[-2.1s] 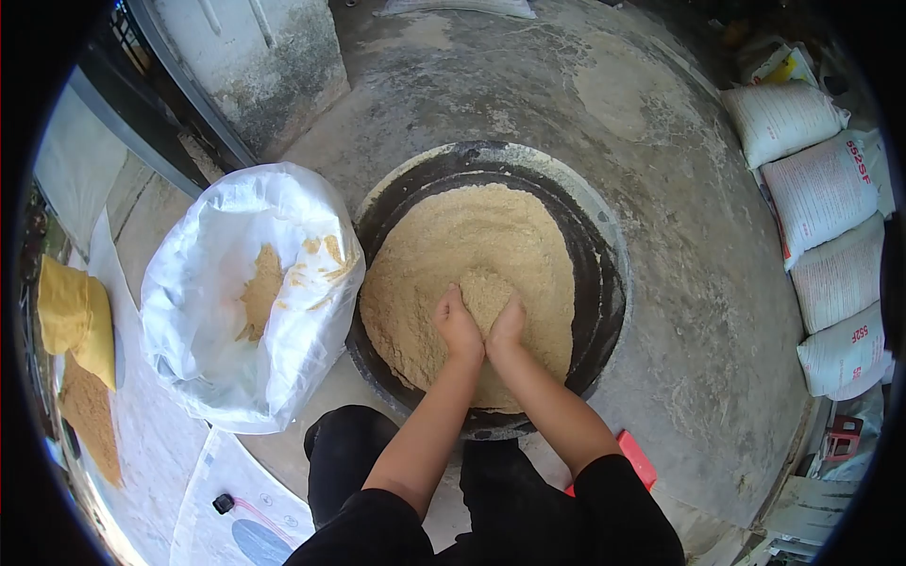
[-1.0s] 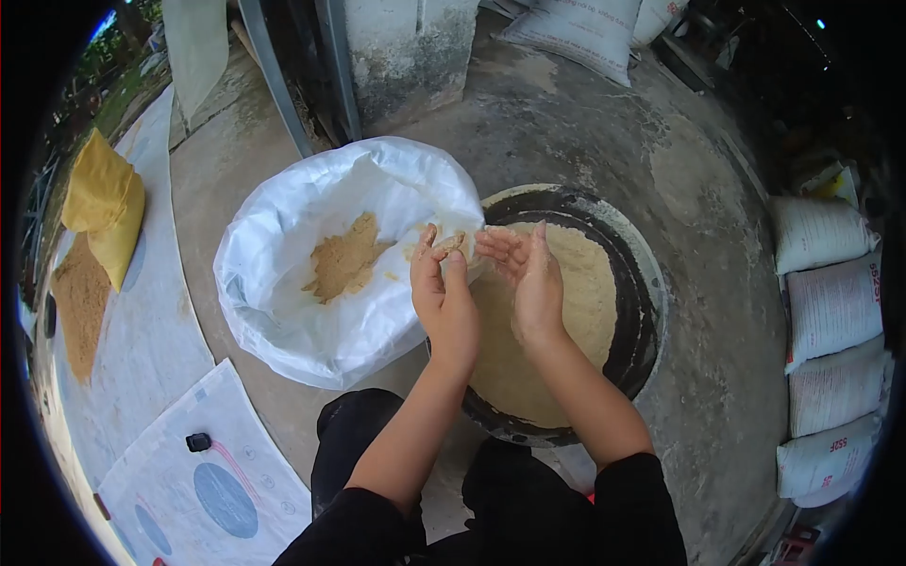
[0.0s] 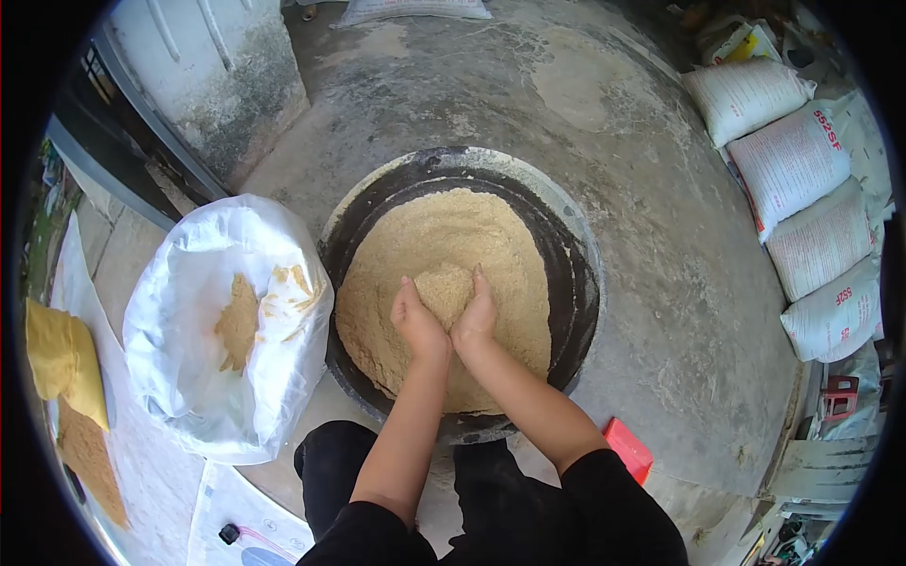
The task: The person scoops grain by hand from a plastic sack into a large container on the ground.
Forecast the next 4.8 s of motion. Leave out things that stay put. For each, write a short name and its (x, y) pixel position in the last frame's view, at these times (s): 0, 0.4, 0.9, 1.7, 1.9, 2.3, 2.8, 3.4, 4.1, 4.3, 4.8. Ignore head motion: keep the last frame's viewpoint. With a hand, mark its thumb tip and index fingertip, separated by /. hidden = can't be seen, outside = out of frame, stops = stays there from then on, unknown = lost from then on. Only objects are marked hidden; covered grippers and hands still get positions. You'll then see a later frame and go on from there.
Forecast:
left hand: (403, 280)/(422, 278) (223, 297)/(250, 286) (203, 322)/(205, 299) (435, 303)/(433, 298) (424, 299)/(437, 293) (254, 289)/(278, 264) (202, 306)/(215, 296) (425, 302)/(419, 293) (338, 292)/(365, 278) (207, 315)/(228, 291) (292, 387)/(249, 344)
right hand: (480, 268)/(462, 264) (320, 234)/(289, 242) (206, 265)/(217, 269) (477, 293)/(459, 295) (479, 292)/(463, 292) (346, 240)/(318, 244) (200, 281)/(212, 288) (486, 288)/(476, 291) (424, 262)/(398, 274) (261, 259)/(247, 286) (241, 294)/(243, 265)

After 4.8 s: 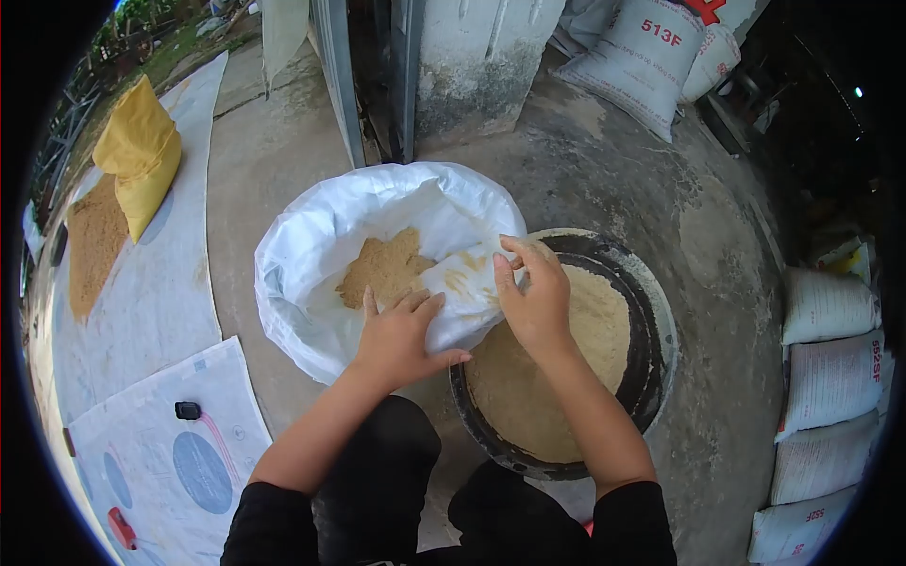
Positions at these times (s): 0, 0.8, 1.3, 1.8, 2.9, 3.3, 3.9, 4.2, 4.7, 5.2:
white woven plastic sack: (385, 269) (427, 258) (410, 260) stops
left hand: (455, 351)/(437, 295) (513, 328)/(517, 312) (580, 376)/(579, 335) (556, 347)/(548, 340) (424, 218)/(424, 213) (590, 305)/(575, 272) (556, 339)/(550, 330) (565, 337)/(573, 343) (538, 246)/(562, 259) (556, 309)/(545, 279)
right hand: (496, 262)/(506, 242) (541, 226)/(550, 234) (608, 283)/(600, 281) (594, 353)/(581, 353) (467, 205)/(453, 208) (622, 288)/(604, 278) (613, 367)/(600, 360) (600, 358)/(587, 351) (610, 264)/(578, 247) (602, 263)/(583, 252)

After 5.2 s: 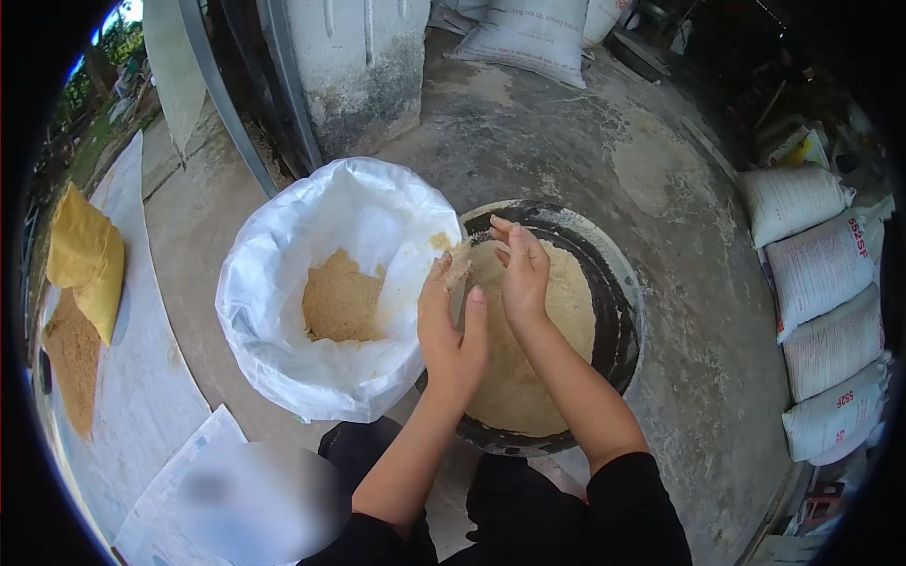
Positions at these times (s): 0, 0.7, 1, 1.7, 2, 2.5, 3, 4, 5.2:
left hand: (470, 293)/(452, 266) (521, 281)/(518, 274) (519, 267)/(529, 267) (319, 244)/(335, 227) (411, 254)/(406, 233) (524, 308)/(516, 292) (520, 314)/(522, 312) (319, 258)/(317, 246) (516, 334)/(526, 338)
right hand: (516, 229)/(495, 225) (574, 283)/(559, 281) (564, 281)/(549, 273) (370, 216)/(354, 211) (440, 233)/(432, 214) (584, 315)/(576, 316) (553, 318)/(542, 318) (381, 223)/(367, 222) (557, 343)/(544, 343)

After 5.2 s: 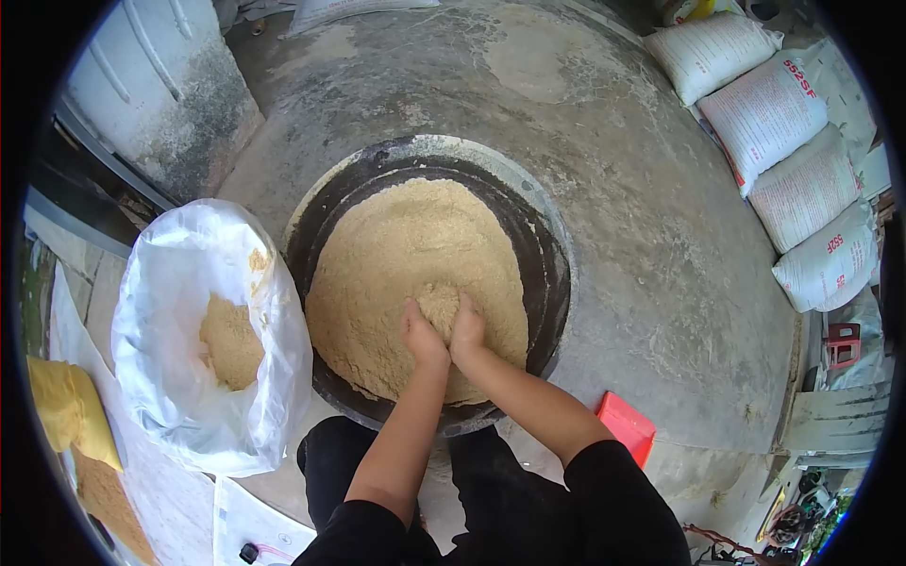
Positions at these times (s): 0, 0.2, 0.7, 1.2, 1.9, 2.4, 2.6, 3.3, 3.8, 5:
left hand: (410, 300)/(425, 297) (385, 281)/(405, 273) (144, 308)/(159, 281) (189, 317)/(194, 285) (415, 287)/(401, 276) (365, 264)/(386, 252) (302, 257)/(329, 234) (259, 288)/(244, 261) (400, 251)/(377, 230) (387, 327)/(345, 307)
right hand: (463, 290)/(453, 293) (461, 264)/(445, 264) (201, 237)/(196, 251) (211, 287)/(209, 276) (467, 269)/(456, 272) (441, 242)/(425, 241) (396, 216)/(366, 214) (307, 197)/(278, 230) (505, 235)/(490, 245) (456, 363)/(491, 352)

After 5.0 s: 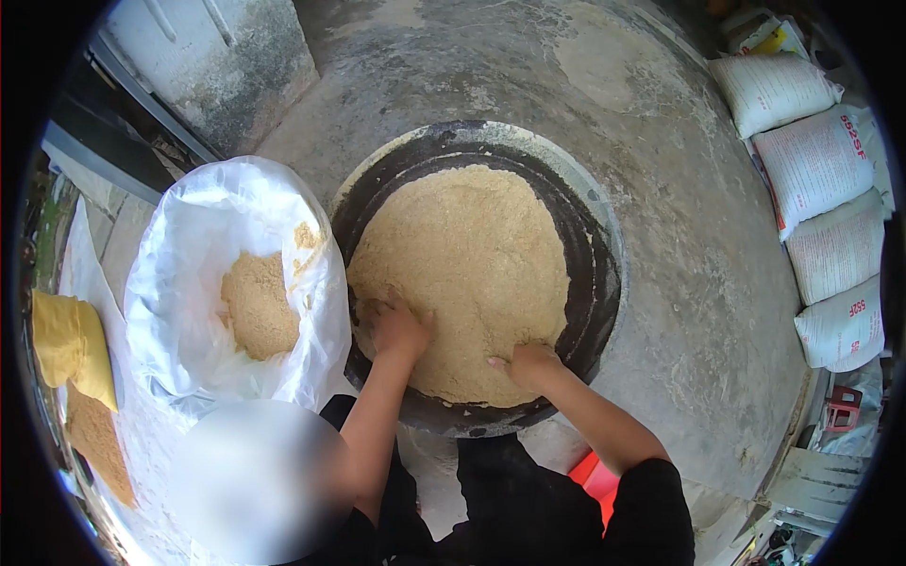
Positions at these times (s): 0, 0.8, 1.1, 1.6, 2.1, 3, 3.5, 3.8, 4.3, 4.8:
left hand: (426, 316)/(385, 287) (448, 326)/(420, 298) (398, 337)/(379, 313) (387, 335)/(386, 325) (385, 335)/(384, 324) (413, 278)/(420, 277) (432, 259)/(446, 254) (259, 241)/(283, 216) (370, 322)/(366, 292) (441, 285)/(454, 285)
right hand: (492, 364)/(526, 356) (483, 307)/(491, 313) (519, 232)/(538, 226) (445, 189)/(470, 199) (390, 294)/(405, 280) (484, 262)/(468, 264) (497, 258)/(466, 255) (354, 199)/(311, 204) (445, 210)/(428, 203) (494, 279)/(465, 280)

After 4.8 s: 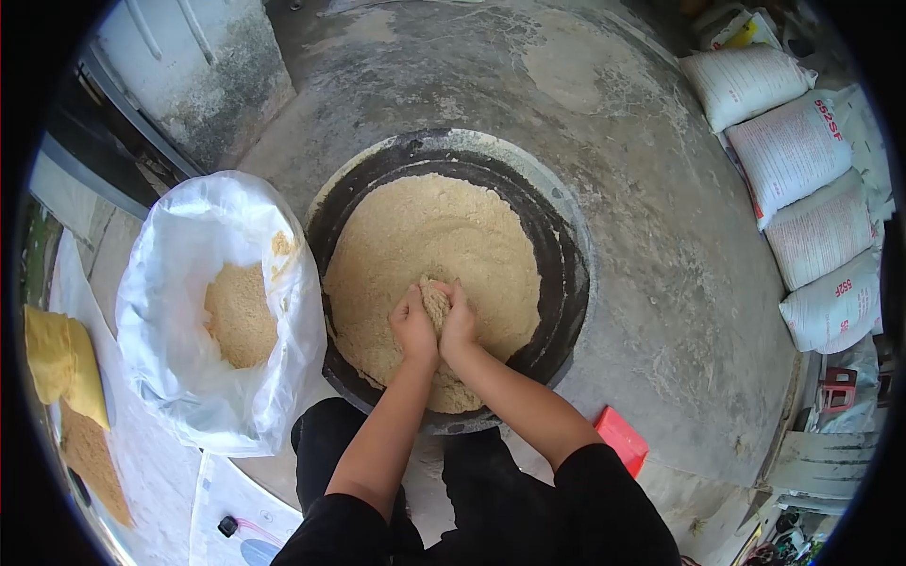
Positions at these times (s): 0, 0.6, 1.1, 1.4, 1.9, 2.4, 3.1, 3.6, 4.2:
left hand: (412, 287)/(426, 286) (169, 283)/(180, 253) (415, 301)/(404, 279) (412, 302)/(408, 297) (332, 260)/(365, 254) (173, 296)/(165, 280) (431, 285)/(420, 275) (346, 246)/(373, 237) (176, 283)/(180, 265)
right hand: (463, 279)/(436, 282) (209, 220)/(201, 240) (449, 249)/(429, 255) (476, 297)/(448, 302) (446, 238)/(407, 242) (190, 251)/(190, 256) (482, 272)/(470, 271) (451, 226)/(422, 222) (192, 245)/(197, 230)

